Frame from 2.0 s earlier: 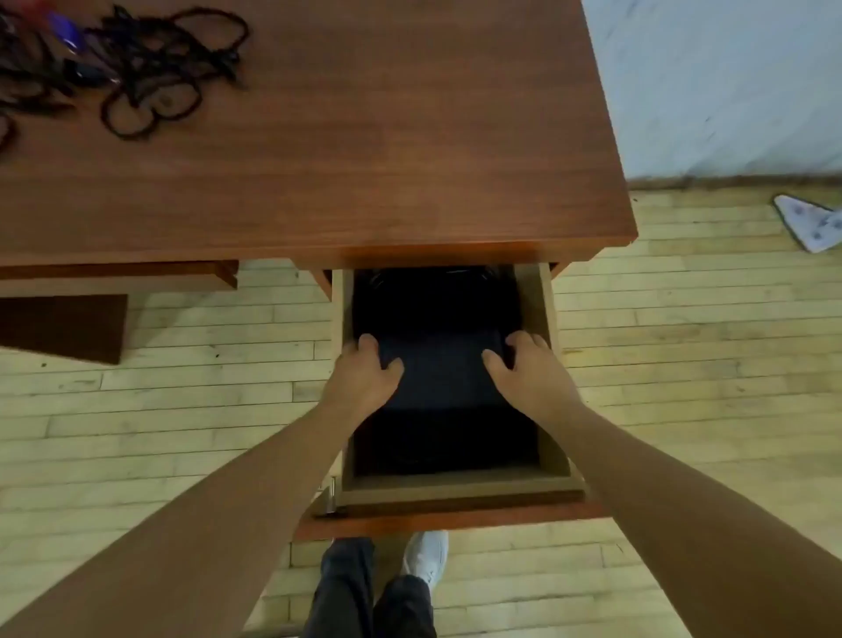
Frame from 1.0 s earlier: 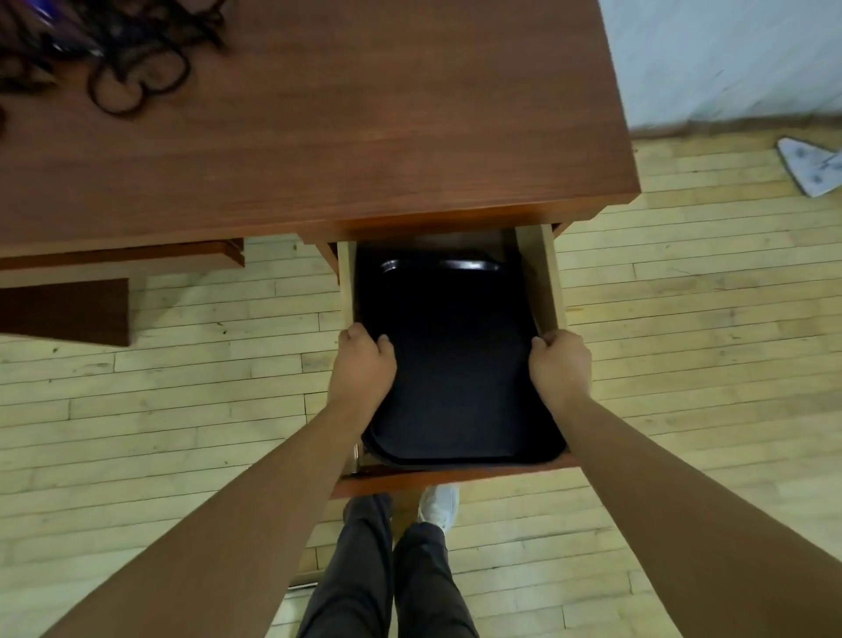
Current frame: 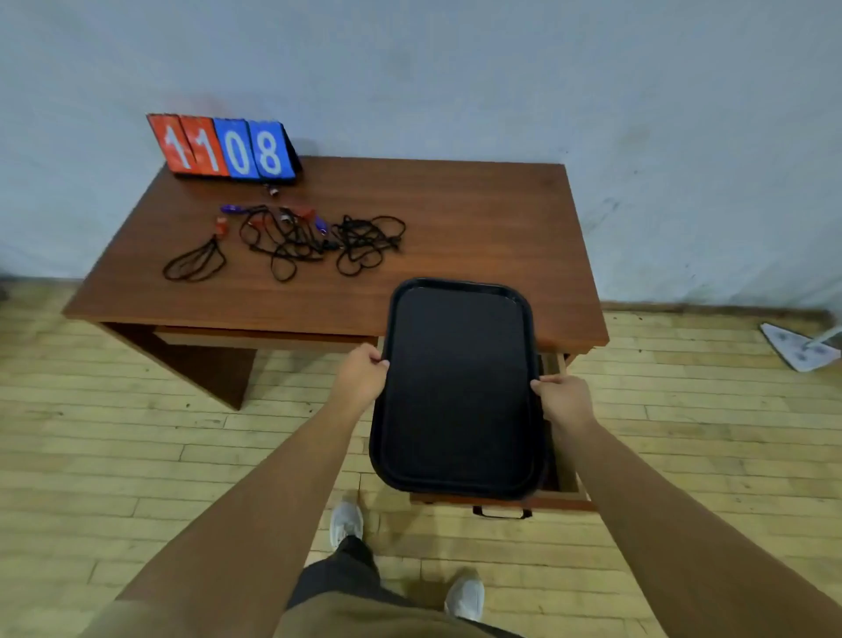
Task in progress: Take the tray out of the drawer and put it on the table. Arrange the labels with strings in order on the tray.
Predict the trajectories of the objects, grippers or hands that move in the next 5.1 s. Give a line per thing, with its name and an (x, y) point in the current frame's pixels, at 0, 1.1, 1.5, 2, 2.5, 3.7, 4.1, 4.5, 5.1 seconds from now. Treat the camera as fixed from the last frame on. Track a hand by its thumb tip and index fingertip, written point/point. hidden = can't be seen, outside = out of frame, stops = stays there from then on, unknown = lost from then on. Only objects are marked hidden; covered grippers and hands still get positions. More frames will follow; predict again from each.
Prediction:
black plastic tray: (459, 388) (371, 327) (355, 309) (353, 291) (345, 279) stops
red whistle: (220, 228) (220, 228) (220, 228) (220, 228) (220, 228) (220, 228) (217, 216) (233, 201) (257, 246)
blue whistle: (321, 225) (321, 225) (321, 225) (321, 225) (321, 225) (321, 225) (324, 211) (320, 199) (312, 247)
left hand: (383, 360)/(381, 359) (308, 298)/(308, 297) (273, 316)/(275, 317) (271, 281)/(277, 282) (270, 257)/(274, 256) (224, 219)/(215, 219) (222, 214)/(217, 214) (242, 199)/(242, 199) (263, 243)/(264, 245)
right hand: (534, 384)/(534, 381) (397, 371)/(394, 369) (371, 350)/(367, 350) (426, 315)/(430, 319) (411, 313)/(412, 316) (316, 222)/(325, 220) (316, 211)/(326, 211) (311, 199)/(320, 197) (307, 251)/(316, 248)

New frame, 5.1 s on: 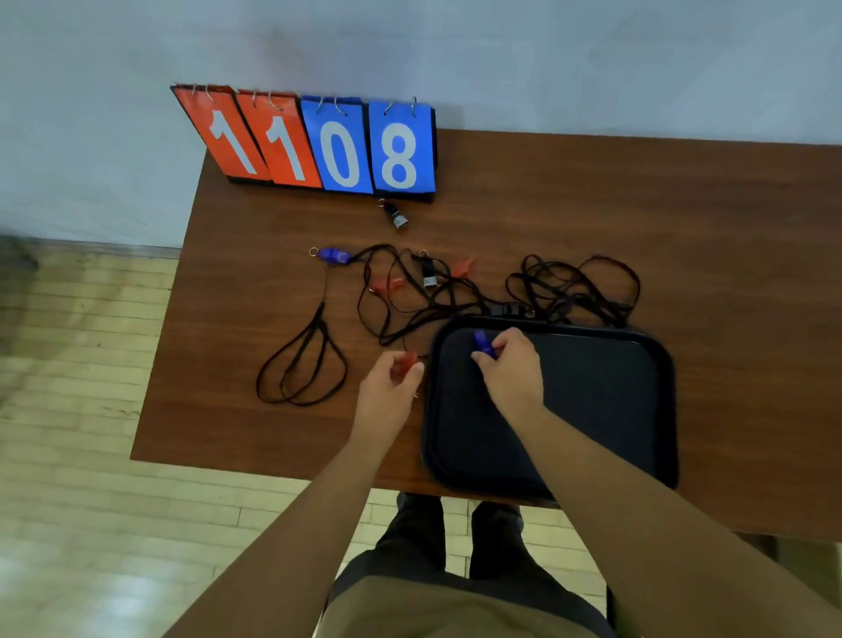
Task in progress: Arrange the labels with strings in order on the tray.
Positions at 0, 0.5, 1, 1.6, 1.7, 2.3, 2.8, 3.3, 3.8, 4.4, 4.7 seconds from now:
red whistle: (407, 363) (465, 352) (532, 356) (512, 340) stops
red whistle: (387, 285) (387, 285) (387, 285) (387, 285) (387, 285) (387, 285) (389, 285) (392, 284) (393, 277) (449, 343) (454, 337)
black whistle: (507, 310) (507, 310) (507, 310) (507, 310) (507, 310) (507, 310) (507, 310) (506, 303) (509, 282) (555, 347) (527, 349)
left hand: (417, 363)/(415, 356) (471, 367)/(460, 345) (476, 345)/(466, 341) (481, 340)/(476, 331) (482, 340)/(479, 331) (487, 341)/(481, 324) (409, 300)/(409, 285) (396, 287)/(395, 275) (386, 273)/(384, 269) (449, 314)/(455, 319) (456, 346)/(461, 331)
right hand: (477, 353)/(492, 349) (493, 354)/(487, 352) (532, 354)/(533, 350) (511, 344)/(515, 343) (511, 344)/(514, 340) (503, 338)/(507, 334) (512, 310)/(511, 297) (505, 300)/(509, 288) (511, 287)/(517, 282) (554, 353)/(561, 351) (529, 352)/(542, 351)

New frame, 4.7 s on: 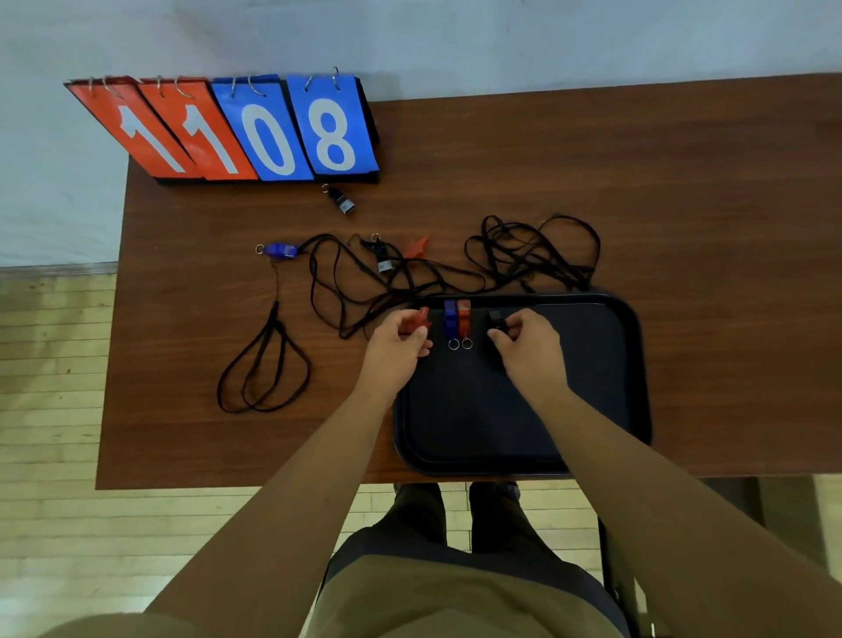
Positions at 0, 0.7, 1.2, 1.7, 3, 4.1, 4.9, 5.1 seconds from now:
red whistle: (416, 321) (420, 317) (433, 316) (449, 315) (456, 315) stops
blue whistle: (280, 250) (280, 250) (280, 250) (280, 250) (279, 249) (360, 289) (421, 343) (419, 332)
red whistle: (417, 247) (417, 247) (417, 247) (417, 247) (409, 256) (438, 296) (538, 346) (528, 331)
left hand: (419, 330)/(422, 314) (428, 322)/(423, 313) (434, 322)/(423, 308) (450, 326)/(440, 309) (268, 254)/(266, 229) (394, 282)/(397, 280) (424, 346)/(433, 341) (422, 332)/(414, 325)
right hand: (494, 327)/(508, 324) (494, 320)/(502, 313) (491, 319)/(499, 312) (490, 320)/(500, 311) (411, 251)/(397, 227) (447, 303)/(443, 277) (542, 331)/(540, 321) (522, 328)/(534, 321)

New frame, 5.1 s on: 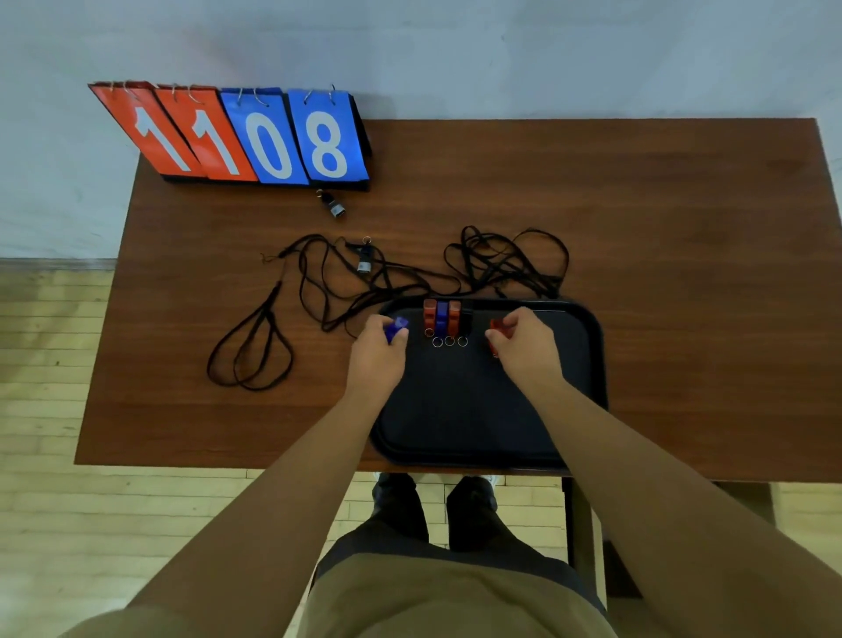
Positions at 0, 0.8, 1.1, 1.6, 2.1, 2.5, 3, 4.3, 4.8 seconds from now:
blue whistle: (396, 328) (413, 315) (416, 314) (420, 315) stops
red whistle: (497, 333) (492, 321) (489, 322) (484, 318) (488, 315) hidden hidden (487, 321) (487, 321)
black whistle with silver tip: (364, 258) (364, 258) (364, 258) (364, 258) (364, 258) (364, 258) (349, 265) (391, 280) (409, 311)
black whistle with silver tip: (331, 205) (331, 205) (331, 205) (331, 205) (331, 205) (331, 205) (331, 205) (522, 280) (518, 330)
left hand: (398, 327)/(392, 321) (412, 329)/(404, 316) (415, 324)/(408, 314) (417, 324)/(413, 312) (423, 321)/(418, 309) (373, 288)/(370, 279) (354, 273)/(347, 267) (399, 284)/(405, 293) (415, 316)/(420, 323)
right hand: (491, 329)/(504, 323) (492, 323)/(505, 319) (489, 329)/(503, 320) (485, 318)/(492, 317) (488, 317)/(496, 313) (466, 276)/(473, 267) (387, 229)/(391, 219) (520, 289)/(530, 285) (510, 338)/(525, 339)

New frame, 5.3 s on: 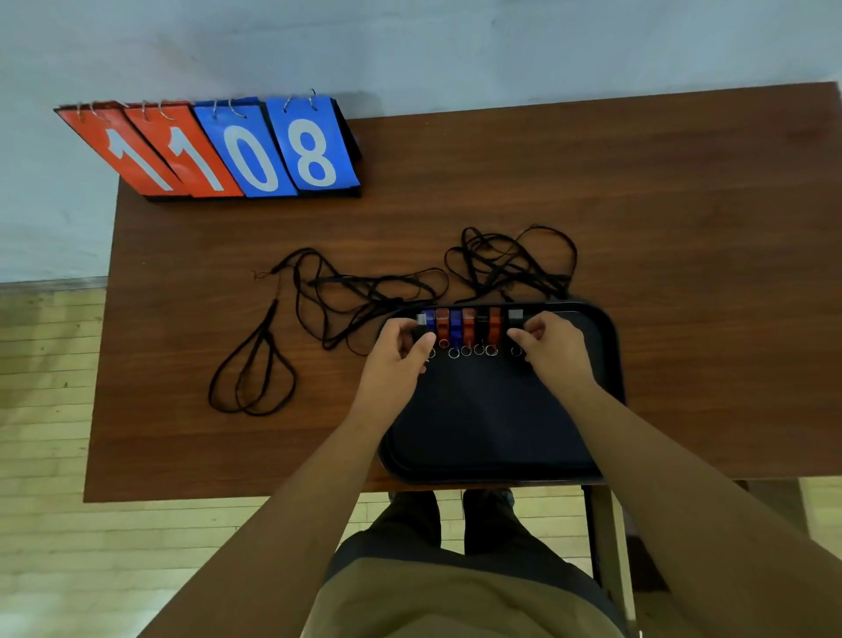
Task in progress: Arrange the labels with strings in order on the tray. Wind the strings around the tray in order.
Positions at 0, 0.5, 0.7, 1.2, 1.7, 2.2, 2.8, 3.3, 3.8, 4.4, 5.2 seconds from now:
black whistle with silver tip: (420, 329) (462, 330) (477, 334) (559, 333) (525, 329) (524, 323) (525, 328) (527, 325) (526, 321) hidden hidden
black lanyard string: (399, 289) (399, 289) (399, 289) (399, 289) (399, 289) (399, 289) (399, 289) (399, 289) (399, 289) (399, 289) (367, 249)
left hand: (430, 334)/(426, 323) (465, 347)/(457, 330) (481, 353)/(472, 343) (424, 332)/(422, 324) (425, 340)/(410, 316) (431, 339)/(420, 315) (434, 341)/(421, 314) (433, 341)/(424, 314) (436, 343)/(423, 314) (373, 315)/(379, 304) (330, 273)/(315, 239)
right hand: (513, 328)/(525, 331) (495, 320)/(496, 317) (484, 335)/(481, 324) (559, 330)/(566, 327) (526, 326)/(534, 323) (530, 318)/(535, 313) (533, 326)/(525, 298) (510, 334)/(533, 307) (516, 328)/(535, 304) (477, 288)/(480, 269) (385, 235)/(387, 239)

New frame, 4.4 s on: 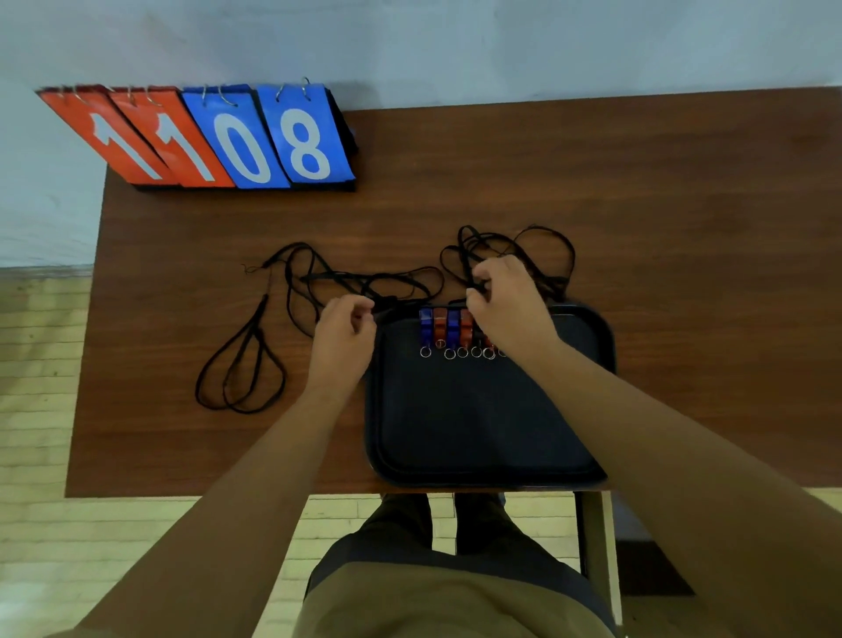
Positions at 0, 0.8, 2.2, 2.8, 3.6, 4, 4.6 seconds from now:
black lanyard string: (395, 287) (354, 245) (525, 209) (489, 375) (494, 376) (489, 368) (475, 369)
left hand: (365, 313)/(371, 303) (320, 270)/(306, 234) (354, 98)/(423, 118) (359, 382)/(373, 368) (378, 382)/(380, 377) (382, 370)/(380, 362) (333, 306)/(339, 295)
right hand: (471, 289)/(475, 269) (378, 232)/(380, 236) (530, 251)/(477, 286) (615, 379)/(590, 374) (621, 379)/(619, 377) (611, 373)/(604, 367) (443, 294)/(439, 282)

